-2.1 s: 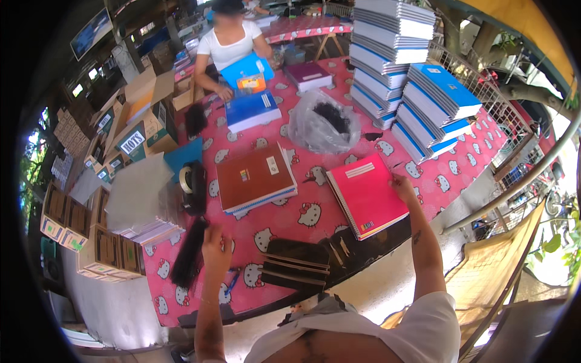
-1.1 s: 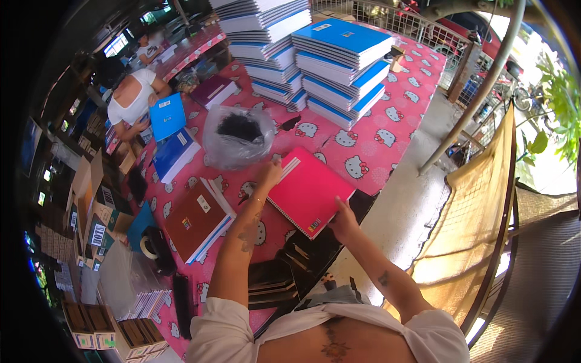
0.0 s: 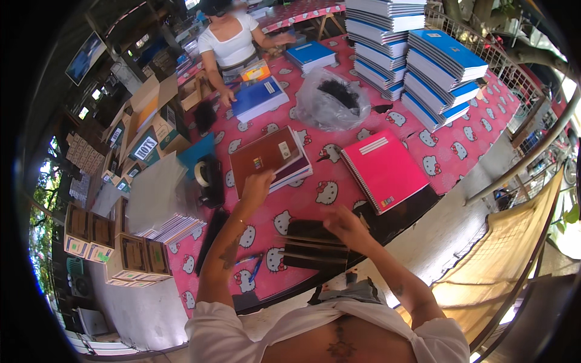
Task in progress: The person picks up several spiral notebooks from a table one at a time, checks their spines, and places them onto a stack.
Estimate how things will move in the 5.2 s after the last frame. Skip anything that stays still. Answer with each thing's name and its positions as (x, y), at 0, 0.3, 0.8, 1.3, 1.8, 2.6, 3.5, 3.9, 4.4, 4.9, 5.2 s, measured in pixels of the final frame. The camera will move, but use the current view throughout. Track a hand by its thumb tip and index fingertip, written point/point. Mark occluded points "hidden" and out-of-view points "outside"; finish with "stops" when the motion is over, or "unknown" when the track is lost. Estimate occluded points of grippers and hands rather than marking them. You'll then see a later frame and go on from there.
brown spiral notebook: (265, 156) (286, 184) (311, 222) (303, 235) (306, 233) (315, 236) (316, 238) (318, 238) (318, 235) (323, 233) (298, 236)
left hand: (273, 176)/(271, 169) (282, 201)/(281, 193) (270, 220)/(272, 208) (286, 240)/(277, 218) (248, 225)/(240, 215) (247, 240)/(247, 233) (248, 244)/(247, 243) (248, 240)/(245, 237) (257, 241)/(254, 233) (256, 238)/(255, 233) (262, 237)/(257, 220)
right hand: (325, 224)/(322, 212) (319, 178)/(313, 182) (359, 234)/(356, 223) (336, 244)/(343, 229) (348, 244)/(375, 212) (269, 235)/(265, 229) (269, 238)/(265, 232) (269, 238)/(266, 233) (268, 239)/(267, 232) (275, 236)/(270, 229) (286, 236)/(279, 227)

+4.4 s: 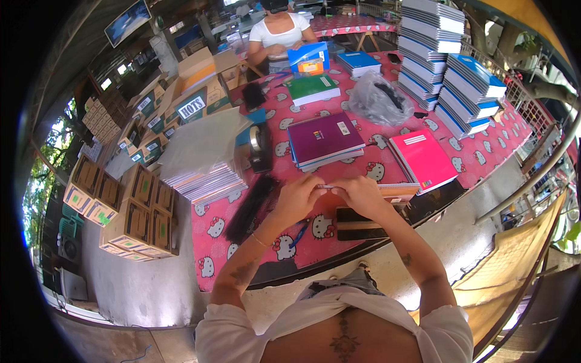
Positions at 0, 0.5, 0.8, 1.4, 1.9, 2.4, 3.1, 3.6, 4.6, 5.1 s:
brown spiral notebook: (381, 192) (384, 191) (362, 193) (357, 193) (358, 195) (362, 194) (359, 195) (358, 196) (341, 197) (358, 219)
dark slotted notebook stand: (360, 225) (360, 225) (360, 225) (360, 225) (360, 225) (360, 225) (360, 225) (360, 225) (360, 225) (372, 231)
left hand: (325, 192)/(322, 183) (326, 187)/(322, 185) (329, 188)/(325, 174) (347, 217)/(333, 190) (351, 220)/(340, 191) (363, 209)/(352, 180) (371, 198)/(359, 173) (367, 196)/(356, 167) (406, 212)/(398, 177) (361, 210)/(349, 189)
right hand: (335, 192)/(333, 186) (341, 190)/(336, 184) (351, 191)/(345, 183) (357, 186)/(352, 175) (363, 190)/(358, 181) (363, 192)/(359, 168) (386, 197)/(380, 186) (383, 196)/(378, 190) (384, 201)/(381, 196) (373, 255)/(371, 246)

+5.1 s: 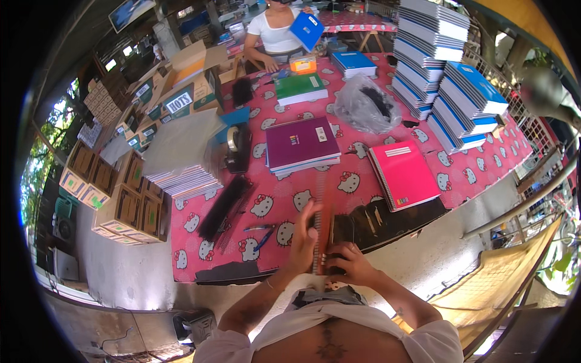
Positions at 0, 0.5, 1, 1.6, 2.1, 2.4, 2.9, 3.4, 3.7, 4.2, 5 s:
brown spiral notebook: (321, 231) (330, 207) (344, 211) (323, 211) (398, 146) (392, 174) (402, 177) (406, 175) stops
orange notebook: hidden hidden hidden hidden hidden hidden hidden hidden hidden (300, 117) (303, 141)
dark slotted notebook stand: (340, 243) (312, 234) (318, 228) stops
left hand: (313, 229)/(307, 204) (264, 240)/(261, 228) (261, 219)/(276, 220) (266, 232)/(261, 220) (374, 136)/(363, 115) (375, 169)/(370, 153) (375, 172)/(369, 157) (309, 166)/(311, 153) (322, 165)/(321, 150) (268, 118)/(268, 113) (313, 158)/(312, 156)
right hand: (331, 271)/(329, 262) (292, 220)/(285, 208) (286, 207)/(290, 201) (404, 170)/(411, 159) (428, 191)/(432, 184) (426, 191)/(429, 184) (435, 190)/(437, 184) (359, 163)/(358, 156) (343, 149)/(341, 153) (333, 136)/(331, 136) (343, 161)/(348, 158)

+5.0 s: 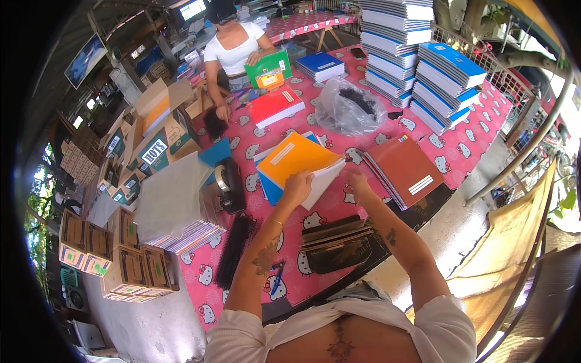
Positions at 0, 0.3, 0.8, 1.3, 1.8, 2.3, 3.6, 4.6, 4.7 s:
orange notebook: (298, 162) (294, 157) (296, 156) (294, 156) (296, 149) (360, 202) (339, 227) (335, 236) (336, 237)
white paper sheet: (322, 185) (319, 181) (321, 182) (320, 182) (292, 192) stops
left hand: (314, 177)/(312, 175) (303, 169)/(300, 171) (305, 172)/(302, 173) (305, 173)/(302, 174) (287, 156)/(283, 145) (314, 221)/(314, 212) (258, 239)/(252, 231) (275, 246)/(275, 249) (273, 244)/(273, 251)
right hand: (343, 171)/(346, 166) (340, 168)/(343, 157) (342, 161)/(344, 154) (341, 157)/(343, 152) (335, 146)/(339, 135) (385, 215)/(382, 205) (359, 233)/(365, 215) (292, 240)/(290, 235) (292, 239)/(291, 235)

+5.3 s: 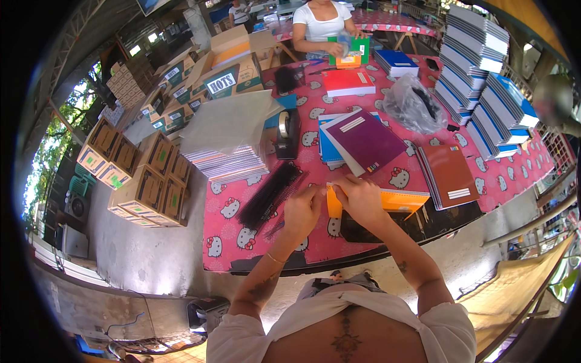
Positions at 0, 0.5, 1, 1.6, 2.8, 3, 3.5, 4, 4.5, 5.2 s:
orange notebook: (381, 201) (382, 200) (380, 201) (373, 200) (375, 196) (372, 198) (371, 195) (374, 195) (373, 196) (364, 198)
left hand: (324, 192)/(320, 191) (325, 187)/(318, 183) (328, 192)/(325, 186) (334, 192)/(329, 183) (357, 203)/(345, 175) (362, 211)/(353, 182) (371, 215)/(363, 189) (377, 217)/(371, 191) (386, 208)/(380, 176) (404, 205)/(401, 173)
right hand: (338, 187)/(339, 186) (340, 192)/(337, 186) (343, 192)/(339, 186) (363, 196)/(357, 188) (381, 198)/(378, 187) (380, 197)/(376, 186) (392, 199)/(389, 176) (398, 204)/(392, 191) (395, 202)/(390, 194) (397, 203)/(394, 197)

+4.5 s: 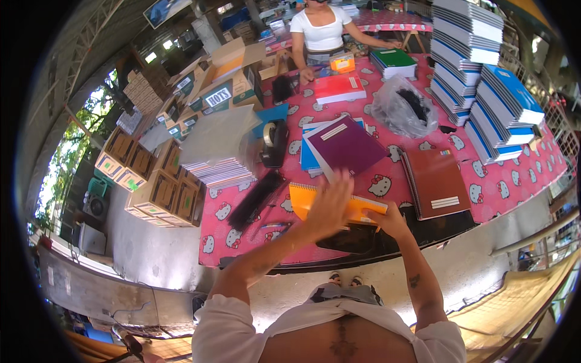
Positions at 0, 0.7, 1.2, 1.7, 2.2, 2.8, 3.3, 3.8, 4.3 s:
orange notebook: (340, 205) (330, 206) (345, 203) (353, 218) (351, 226) (337, 216) (428, 161) (438, 182) (438, 182)
blue-handled pliers: (278, 228) (278, 228) (278, 228) (280, 232) (294, 226) (284, 227) hidden hidden hidden
left hand: (353, 217)/(344, 186) (371, 215)/(366, 182) (333, 233)/(332, 217) (285, 234)/(283, 224) (295, 215)/(312, 219) (293, 227)/(296, 216) (400, 128)/(393, 92) (421, 164)/(424, 149) (430, 154)/(417, 149)
right hand: (363, 211)/(360, 203) (364, 212)/(362, 206) (356, 232)/(363, 228) (320, 223)/(319, 211) (320, 207)/(324, 200) (346, 212)/(346, 195) (455, 164)/(459, 149) (453, 188)/(457, 182) (459, 207)/(449, 211)

